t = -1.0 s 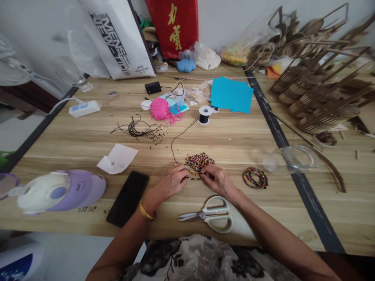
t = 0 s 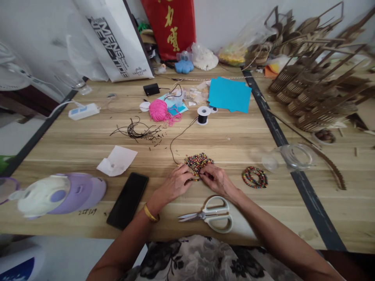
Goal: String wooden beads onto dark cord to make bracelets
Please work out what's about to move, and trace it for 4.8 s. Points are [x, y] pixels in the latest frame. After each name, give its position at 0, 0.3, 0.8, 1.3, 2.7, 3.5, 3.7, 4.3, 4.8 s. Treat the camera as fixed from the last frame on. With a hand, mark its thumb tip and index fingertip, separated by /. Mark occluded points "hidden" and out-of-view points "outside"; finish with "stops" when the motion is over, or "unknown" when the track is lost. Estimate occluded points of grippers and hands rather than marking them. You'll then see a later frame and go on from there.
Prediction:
left hand: [192, 181]/[195, 181] [193, 181]/[194, 182] [196, 181]/[196, 182] [196, 181]/[197, 181] [197, 177]/[201, 174] [202, 172]/[201, 172] [201, 170]/[200, 172] [184, 157]/[182, 160] [186, 158]/[184, 160]

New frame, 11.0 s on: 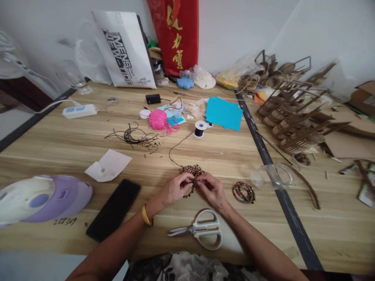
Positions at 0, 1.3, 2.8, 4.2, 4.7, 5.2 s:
left hand: [191, 185]/[195, 180] [191, 188]/[193, 186] [191, 184]/[191, 186] [195, 187]/[196, 186] [198, 186]/[194, 186] [195, 185]/[194, 187]

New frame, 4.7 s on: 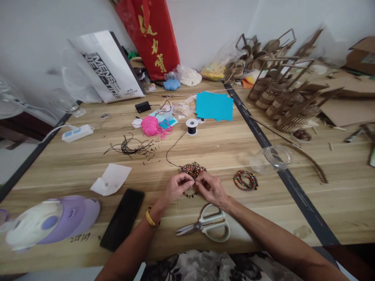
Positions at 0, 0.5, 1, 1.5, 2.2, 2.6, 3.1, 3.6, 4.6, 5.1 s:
right hand: [197, 183]/[197, 186] [196, 184]/[193, 183] [197, 182]/[195, 185] [198, 182]/[197, 184] [194, 187]/[194, 177] [194, 186]/[194, 185] [196, 183]/[197, 186] [195, 182]/[196, 185] [192, 187]/[194, 187] [194, 185]/[194, 187]

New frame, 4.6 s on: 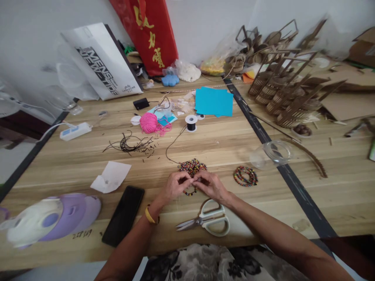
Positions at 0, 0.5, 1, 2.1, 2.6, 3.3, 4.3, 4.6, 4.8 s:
left hand: [194, 180]/[192, 186] [194, 177]/[189, 180] stops

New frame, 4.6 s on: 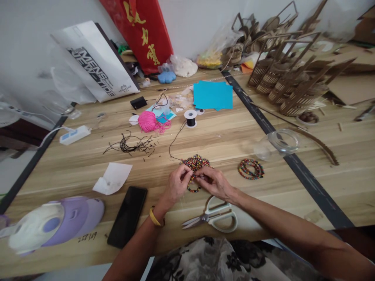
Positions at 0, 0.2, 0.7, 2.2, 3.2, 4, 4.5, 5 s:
left hand: [193, 173]/[191, 176] [193, 172]/[191, 176] [194, 173]/[191, 177] [196, 179]/[200, 179] [200, 182]/[196, 182] [199, 185]/[200, 182] [201, 185]/[202, 186] [200, 185]/[200, 186]
right hand: [197, 179]/[195, 179] [197, 179]/[195, 178] [196, 181]/[197, 182] [199, 179]/[201, 180] stops

